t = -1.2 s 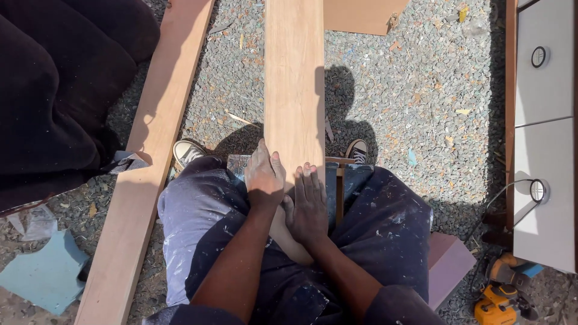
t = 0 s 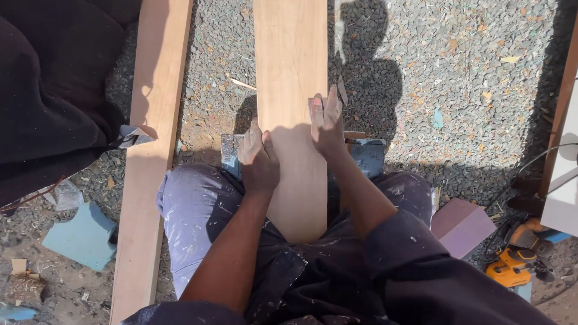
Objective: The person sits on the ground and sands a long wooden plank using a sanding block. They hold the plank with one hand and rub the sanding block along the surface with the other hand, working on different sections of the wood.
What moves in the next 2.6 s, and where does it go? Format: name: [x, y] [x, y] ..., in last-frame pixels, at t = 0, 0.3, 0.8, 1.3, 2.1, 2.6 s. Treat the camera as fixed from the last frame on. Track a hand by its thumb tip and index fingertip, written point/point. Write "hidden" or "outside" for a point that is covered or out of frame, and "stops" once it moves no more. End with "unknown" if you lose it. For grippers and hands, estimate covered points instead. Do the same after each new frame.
small piece of sandpaper: [323, 108] [324, 30] [314, 52] [325, 143] [322, 179] [324, 146]
left hand: [266, 137]/[255, 120] [272, 132]/[253, 119] [268, 119]/[254, 104] [272, 114]/[263, 101] [274, 119]/[265, 106] [274, 120]/[265, 107]
right hand: [317, 100]/[334, 87] [327, 13]/[328, 3] [295, 48]/[317, 19] [302, 146]/[324, 123] [300, 189]/[315, 160] [306, 142]/[329, 117]

